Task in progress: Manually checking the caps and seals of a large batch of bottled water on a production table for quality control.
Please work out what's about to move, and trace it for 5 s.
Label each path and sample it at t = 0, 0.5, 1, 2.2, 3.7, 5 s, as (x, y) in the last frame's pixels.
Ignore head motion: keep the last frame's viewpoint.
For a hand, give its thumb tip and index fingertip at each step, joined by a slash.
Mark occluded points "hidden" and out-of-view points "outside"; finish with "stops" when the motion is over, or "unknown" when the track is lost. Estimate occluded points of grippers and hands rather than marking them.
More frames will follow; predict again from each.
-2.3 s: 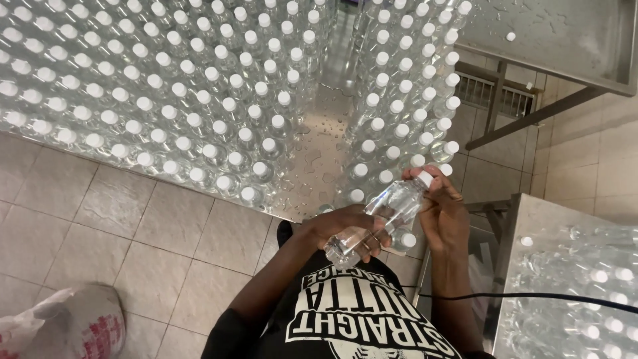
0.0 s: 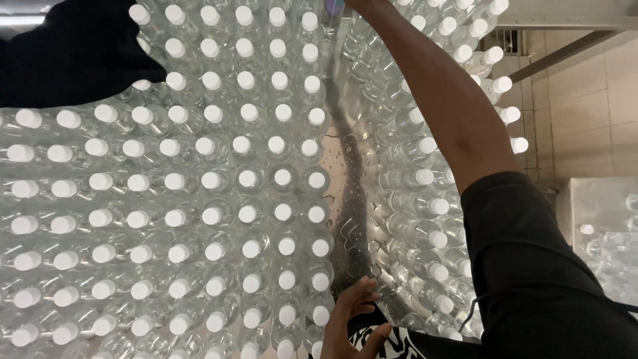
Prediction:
clear water bottle with white cap: hidden hidden (351, 19) (465, 285) (484, 358) (489, 354)
left hand: (386, 314)/(366, 275) (383, 311)/(369, 275) (389, 352)/(369, 305) (490, 320)/(467, 284) outside/(492, 326) outside/(505, 349)

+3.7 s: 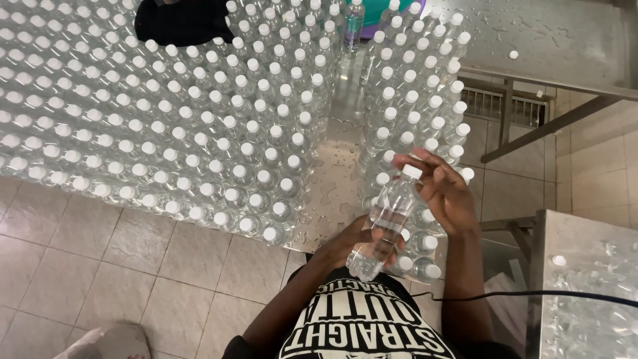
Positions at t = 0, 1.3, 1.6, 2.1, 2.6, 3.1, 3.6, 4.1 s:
clear water bottle with white cap: (385, 223) (393, 231) (398, 239) (402, 236) (393, 232) (388, 193) (337, 137) (358, 16)
left hand: (379, 232)/(404, 221) (393, 233)/(408, 233) (389, 233)/(416, 246) (392, 229)/(416, 245) (400, 243)/(403, 232) (383, 220)/(370, 179) (351, 173)/(319, 133) (307, 190)/(284, 160)
right hand: (436, 168)/(417, 147) (455, 177)/(432, 161) (458, 187)/(447, 172) (464, 183)/(445, 166) (438, 185)/(430, 178) (424, 165)/(416, 154) (356, 125)/(351, 110) outside

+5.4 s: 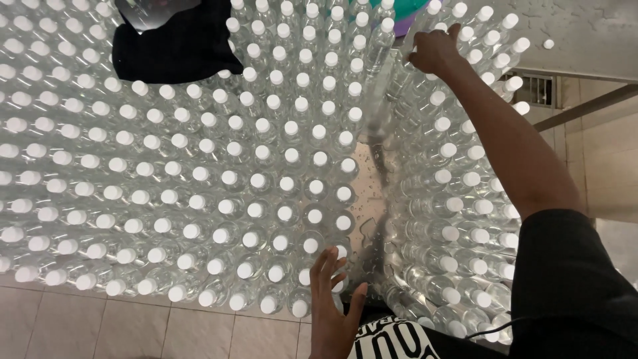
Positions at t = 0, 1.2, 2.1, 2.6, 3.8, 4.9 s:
clear water bottle with white cap: (404, 66) (473, 263) (467, 272) (462, 266) (476, 295) (460, 302)
left hand: (362, 283)/(335, 249) (493, 294)/(482, 260) (495, 304)/(473, 275) (477, 307)/(458, 271) (484, 314)/(505, 312) (470, 317)/(485, 319)
right hand: (409, 55)/(416, 49) (500, 210)/(474, 202) (497, 227)/(476, 212) (500, 219)/(487, 206) (532, 240)/(495, 212) (509, 243)/(498, 232)

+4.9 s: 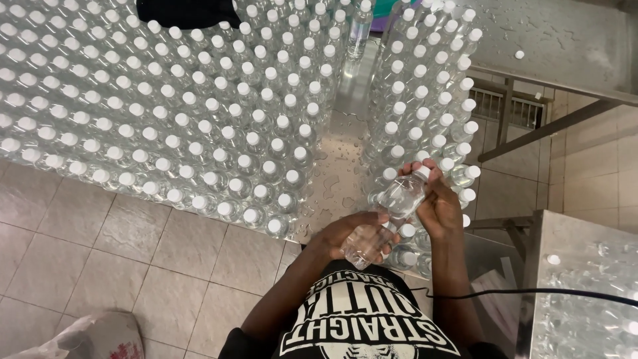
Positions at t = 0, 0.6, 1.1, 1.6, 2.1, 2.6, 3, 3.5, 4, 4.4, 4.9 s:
clear water bottle with white cap: (387, 217) (363, 191) (360, 153) (360, 30) (362, 49) (357, 48) stops
clear water bottle with white cap: (387, 67) (387, 67) (387, 67) hidden hidden hidden hidden (366, 73) (388, 109) (416, 183) (403, 193)
left hand: (386, 216)/(401, 223) (350, 208)/(352, 176) (367, 188)/(337, 141) (311, 196)/(292, 165) (304, 187)/(292, 161) (308, 180)/(299, 157) (308, 181)/(298, 157) (309, 193)/(300, 166) (361, 162)/(347, 116) (416, 203)/(415, 178) (408, 207)/(402, 196)
right hand: (434, 171)/(427, 163) (401, 162)/(395, 154) (377, 138)/(375, 123) (366, 18)/(382, 7) (363, 35)/(377, 20) (356, 38)/(371, 23) (399, 39)/(402, 39) (373, 61)/(377, 52) (407, 77)/(412, 70) (431, 137)/(417, 136) (427, 156)/(410, 153)

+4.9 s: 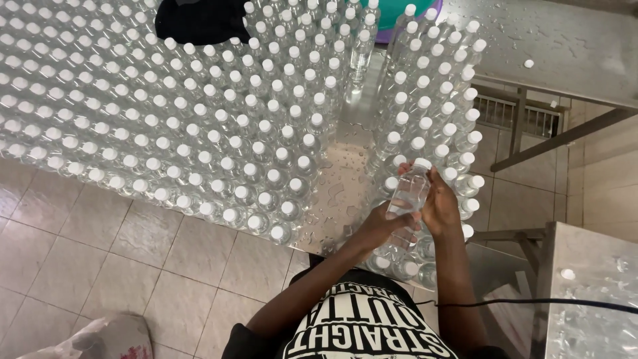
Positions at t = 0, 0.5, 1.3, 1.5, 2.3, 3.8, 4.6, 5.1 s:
clear water bottle with white cap: (408, 202) (408, 203) (398, 206) (395, 203) (403, 219) (404, 235) (396, 230) (393, 207)
left hand: (412, 217)/(407, 206) (410, 220)/(405, 206) (405, 225)/(405, 210) (402, 216)/(405, 209) (408, 237)/(410, 221) (402, 238)/(420, 239) (417, 251)/(391, 218) (379, 225)/(376, 196)
right hand: (431, 167)/(415, 163) (433, 164)/(415, 157) (425, 175)/(424, 164) (428, 169)/(423, 161) (438, 175)/(429, 164) (461, 181)/(439, 165) (442, 188)/(434, 179) (429, 177)/(422, 166)

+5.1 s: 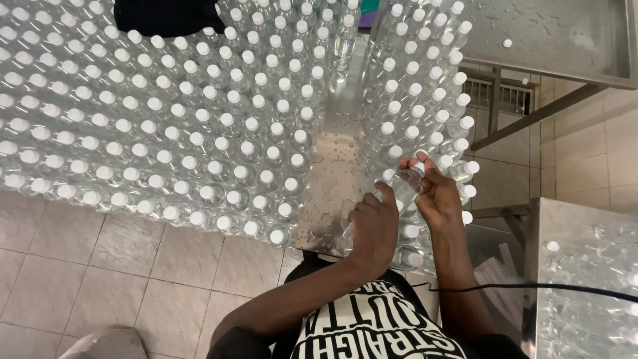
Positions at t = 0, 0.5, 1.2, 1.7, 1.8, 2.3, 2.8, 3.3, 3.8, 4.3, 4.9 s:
clear water bottle with white cap: (393, 197) (369, 160) (348, 60) (341, 65) stops
clear water bottle with white cap: (381, 85) (381, 85) (381, 85) (381, 85) (381, 85) (381, 85) (360, 90) (380, 147) (419, 190) (412, 204) (413, 200)
left hand: (381, 218)/(376, 189) (355, 186)/(348, 148) (311, 199)/(290, 159) (304, 187)/(284, 149) (302, 188)/(284, 150) (300, 194)/(282, 156) (305, 204)/(288, 168) (385, 197)/(354, 132) (434, 211)/(421, 186) (423, 209)/(415, 202) (427, 214)/(420, 202)
right hand: (426, 165)/(418, 154) (403, 124)/(382, 128) (346, 36)/(354, 43) (337, 43)/(355, 26) (343, 34)/(349, 16) (389, 58)/(401, 48) (362, 73)/(371, 70) (388, 121)/(391, 113) (429, 142)/(415, 148) (430, 155)/(412, 150) (432, 160)/(417, 151)

